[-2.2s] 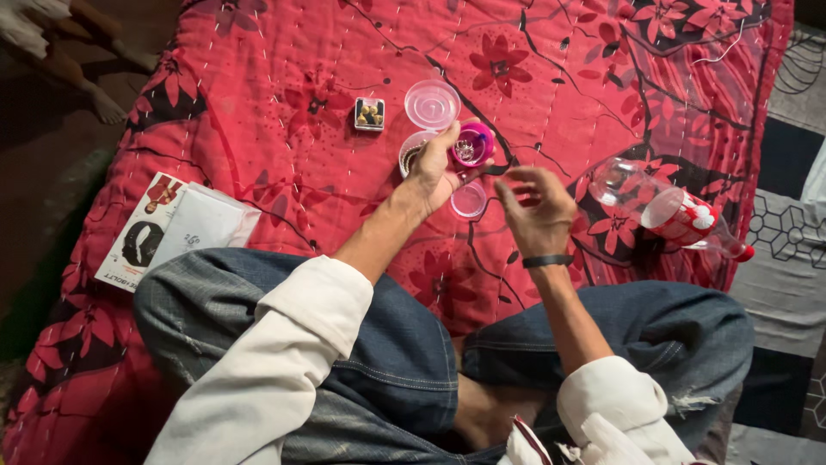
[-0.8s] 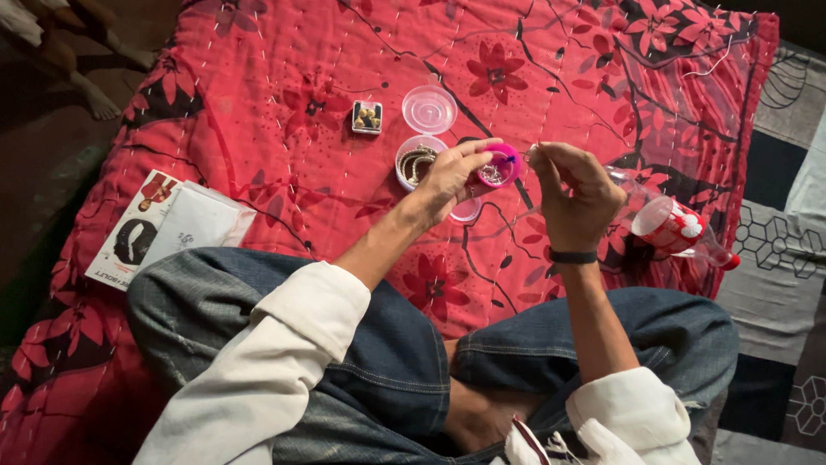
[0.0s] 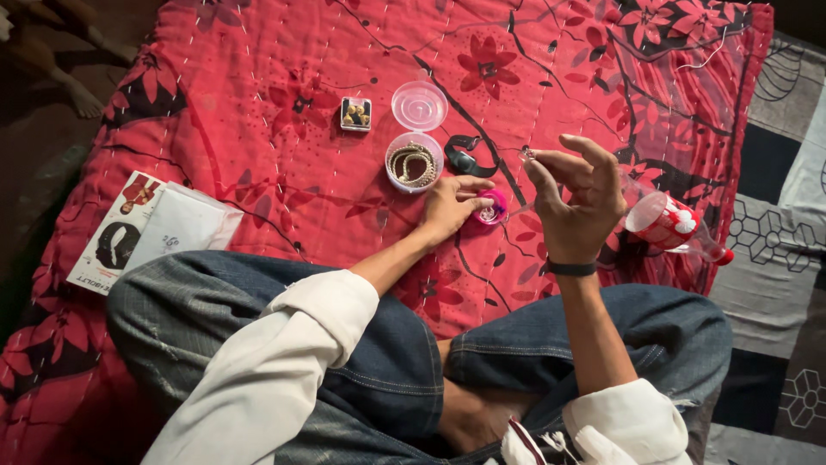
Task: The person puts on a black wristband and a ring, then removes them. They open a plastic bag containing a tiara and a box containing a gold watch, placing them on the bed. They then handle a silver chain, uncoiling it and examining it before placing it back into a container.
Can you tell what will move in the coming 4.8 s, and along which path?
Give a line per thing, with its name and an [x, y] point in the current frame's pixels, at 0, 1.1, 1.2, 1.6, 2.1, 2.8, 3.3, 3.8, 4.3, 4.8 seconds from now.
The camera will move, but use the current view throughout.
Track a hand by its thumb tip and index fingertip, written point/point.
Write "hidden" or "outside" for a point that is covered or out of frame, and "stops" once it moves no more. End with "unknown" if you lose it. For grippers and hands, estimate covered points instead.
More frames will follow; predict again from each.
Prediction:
silver ring: [527, 154] [529, 128] [528, 123] [517, 118] [535, 90] [490, 108] hidden hidden hidden hidden
black smartwatch: [465, 155] [465, 155] [465, 155] [465, 155] [465, 155] [465, 155] [465, 155] [465, 155] [465, 155] [477, 125]
left hand: [487, 203]/[489, 185] [513, 144]/[513, 123] [513, 141]/[510, 113] [502, 133]/[500, 96] [405, 62]/[471, 42] [434, 81]/[470, 30] [380, 67]/[462, 41] [371, 49]/[457, 20] [446, 74]/[466, 60] [465, 104]/[463, 98]
right hand: [534, 162]/[568, 139] [533, 131]/[587, 97] [530, 132]/[587, 94] [501, 140]/[567, 100] [524, 109]/[548, 78] [494, 107]/[512, 85] [466, 138]/[483, 102] [490, 108]/[483, 93] [469, 143]/[487, 104] [515, 146]/[517, 127]

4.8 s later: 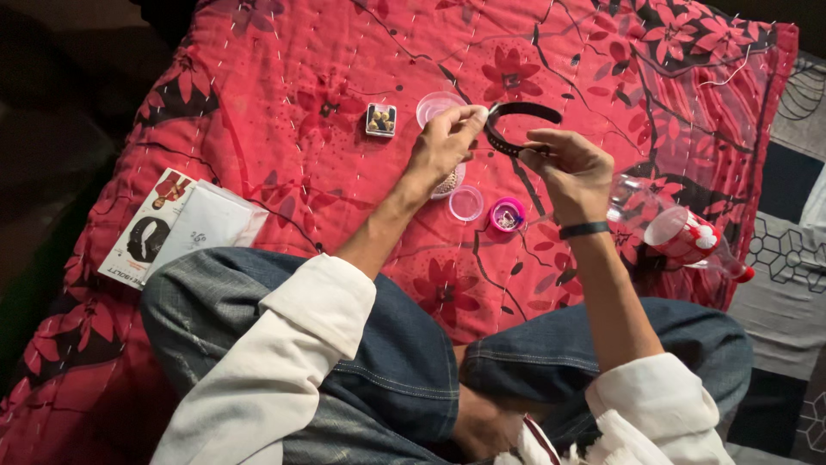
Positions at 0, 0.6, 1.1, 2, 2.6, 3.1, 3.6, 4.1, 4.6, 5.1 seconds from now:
silver ring: hidden [484, 140] [471, 136] [460, 128] [463, 137] [461, 114] [469, 121] [474, 125] hidden hidden
black smartwatch: [506, 132] [529, 146] [534, 154] [500, 166] [410, 192] [384, 216] [383, 219] [387, 223] [398, 221] [399, 223]
left hand: [485, 114]/[482, 108] [542, 204]/[564, 137] [520, 188]/[531, 109] [500, 167]/[504, 149] [494, 178]/[511, 138] [499, 147]/[515, 114] [507, 154]/[523, 129] [515, 165]/[528, 135] [511, 146]/[517, 117] [503, 142]/[509, 116]
right hand: [533, 156]/[535, 137] [565, 162]/[578, 132] [581, 166]/[588, 136] [512, 185]/[518, 157] [441, 232]/[442, 174] [421, 243]/[451, 229] [426, 237]/[424, 199] [434, 239]/[406, 196] [441, 240]/[421, 239] [439, 244]/[426, 240]

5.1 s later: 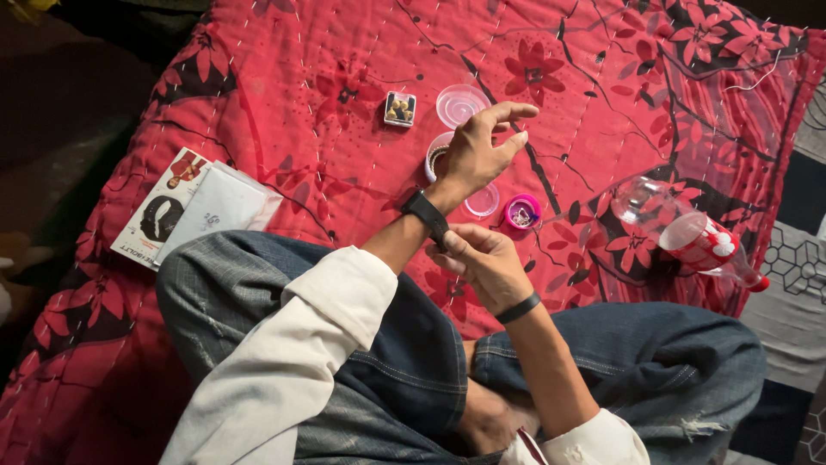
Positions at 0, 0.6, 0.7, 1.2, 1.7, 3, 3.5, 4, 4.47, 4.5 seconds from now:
black smartwatch: [425, 213] [429, 203] [433, 195] [432, 205] [437, 204] [437, 206] [442, 189] stops
left hand: [524, 135]/[532, 109] [506, 118]/[513, 96] [505, 119]/[512, 96] [499, 117]/[499, 98] [495, 114]/[497, 99] [484, 99]/[489, 93] [471, 66]/[483, 58] [451, 57]/[464, 53] [457, 57]/[474, 46] [458, 56]/[476, 45]
right hand: [454, 237]/[441, 232] [452, 235]/[459, 207] [458, 233]/[463, 210] [468, 226]/[474, 201] [481, 219]/[489, 200] [494, 238]/[471, 234] [514, 212]/[471, 209] [516, 204]/[476, 205] [518, 201]/[482, 205] [521, 200]/[483, 205]

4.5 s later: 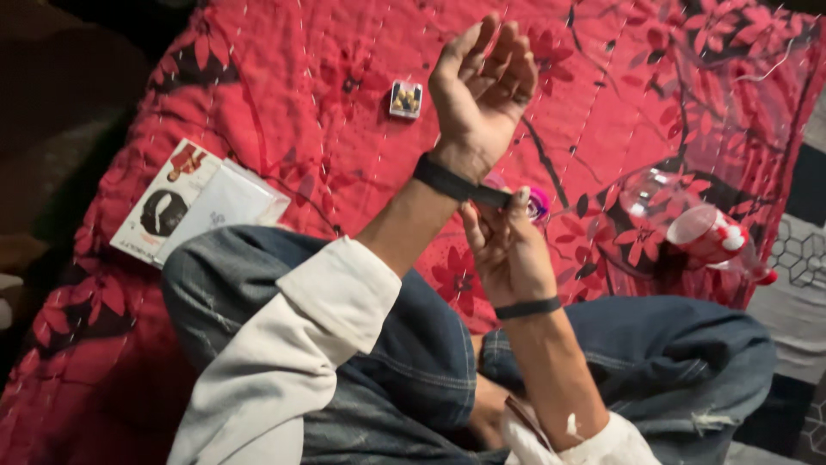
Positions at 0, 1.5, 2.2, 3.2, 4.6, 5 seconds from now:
black smartwatch: [447, 181] [447, 184] [455, 174] [448, 147] [441, 162] [445, 164]
left hand: [467, 39]/[486, 28] [473, 36]/[490, 28] [478, 38]/[488, 31] [457, 35]/[459, 44] [476, 58]/[478, 64] [479, 61]/[481, 64]
right hand: [529, 190]/[490, 195] [519, 204]/[485, 196] [492, 186]/[493, 180] [465, 158]/[478, 142] [458, 177]/[459, 172] [461, 176]/[463, 173]

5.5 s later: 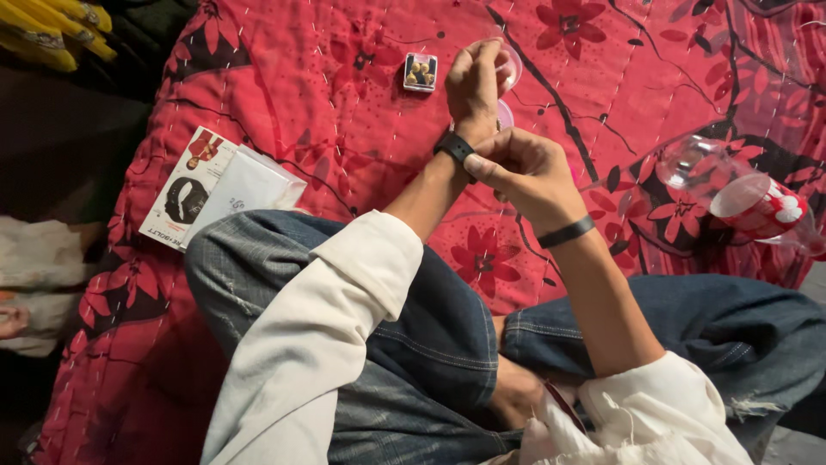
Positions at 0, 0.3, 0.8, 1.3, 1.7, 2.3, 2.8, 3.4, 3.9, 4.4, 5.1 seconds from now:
black smartwatch: [456, 149] [461, 148] [469, 166] [441, 206] [441, 205] [458, 214] [611, 236] [669, 251] [663, 255] [637, 256] [679, 248]
left hand: [491, 40]/[494, 44] [497, 45]/[501, 47] [504, 59]/[512, 67] [502, 105]/[518, 101] [520, 104]/[537, 108] [570, 107]/[589, 111] [815, 203]/outside [824, 282]/[821, 274] outside/[819, 297] [790, 317]/[788, 306] outside
right hand: [475, 162]/[480, 158] [484, 158]/[492, 149] [497, 142]/[516, 114] [505, 142]/[520, 117] [519, 139]/[539, 112] [592, 123]/[581, 103] outside/[825, 157] outside outside [819, 209]/[803, 170] outside

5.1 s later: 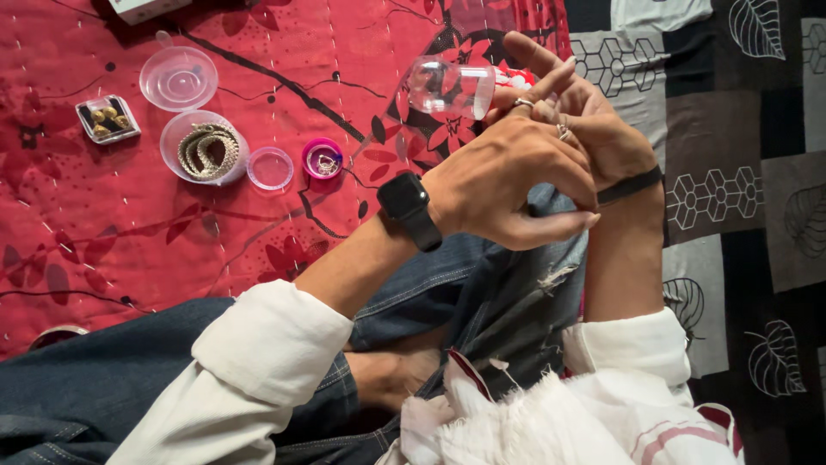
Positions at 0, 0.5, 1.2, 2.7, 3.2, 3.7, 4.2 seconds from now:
silver ring: [563, 129] [573, 115] hidden hidden hidden hidden hidden
left hand: [586, 223]/[582, 219] [580, 216]/[586, 207] [592, 194]/[637, 182] [595, 170]/[648, 135] [590, 173]/[650, 134] [589, 184]/[643, 141] [589, 176]/[632, 139]
right hand: [551, 118]/[513, 40] [557, 85]/[532, 42] [592, 93]/[562, 27] [572, 116]/[575, 37] [575, 119]/[581, 27] [557, 118]/[581, 23] [566, 117]/[602, 16]

